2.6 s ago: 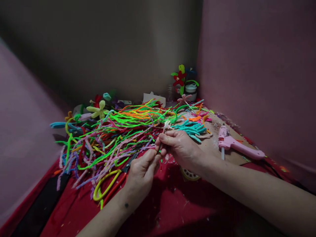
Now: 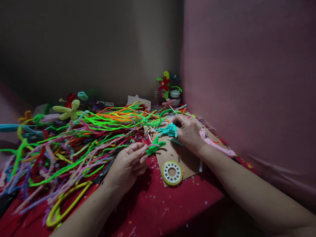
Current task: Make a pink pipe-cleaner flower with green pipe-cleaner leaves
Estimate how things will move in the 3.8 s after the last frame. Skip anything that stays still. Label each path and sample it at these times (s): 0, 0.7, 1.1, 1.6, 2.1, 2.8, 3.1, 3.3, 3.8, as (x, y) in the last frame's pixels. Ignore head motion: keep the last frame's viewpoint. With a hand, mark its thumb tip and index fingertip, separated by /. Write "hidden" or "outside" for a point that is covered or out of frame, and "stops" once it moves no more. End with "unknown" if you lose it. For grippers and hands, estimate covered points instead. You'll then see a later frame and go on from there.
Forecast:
thin flower stem with white stamens: (145, 137) (141, 135) (144, 139) (151, 143) (146, 141) (146, 139) (145, 139) (139, 136) (107, 131)
teal pipe-cleaner petal: (170, 130) (150, 139) (150, 141) (157, 148) (156, 142) (156, 142) (155, 140) (150, 137) (123, 127)
pink hot glue gun: (212, 143) (212, 143) (212, 143) (212, 143) (212, 143) (207, 141) (216, 136) (217, 131) (161, 128)
left hand: (149, 147)/(146, 149) (151, 149)/(149, 152) (154, 154)/(153, 159) (157, 158)/(159, 162) (154, 156)/(152, 157) (152, 154)/(150, 155) (152, 154)/(151, 156) (148, 150)/(147, 152) (125, 138)/(123, 138)
right hand: (177, 126)/(172, 125) (163, 144)/(151, 141) (157, 144)/(153, 135) (157, 145)/(161, 145) (167, 136)/(164, 137) (210, 146)/(210, 134) (215, 144)/(212, 139) (210, 140)/(207, 139) (161, 134)/(162, 143)

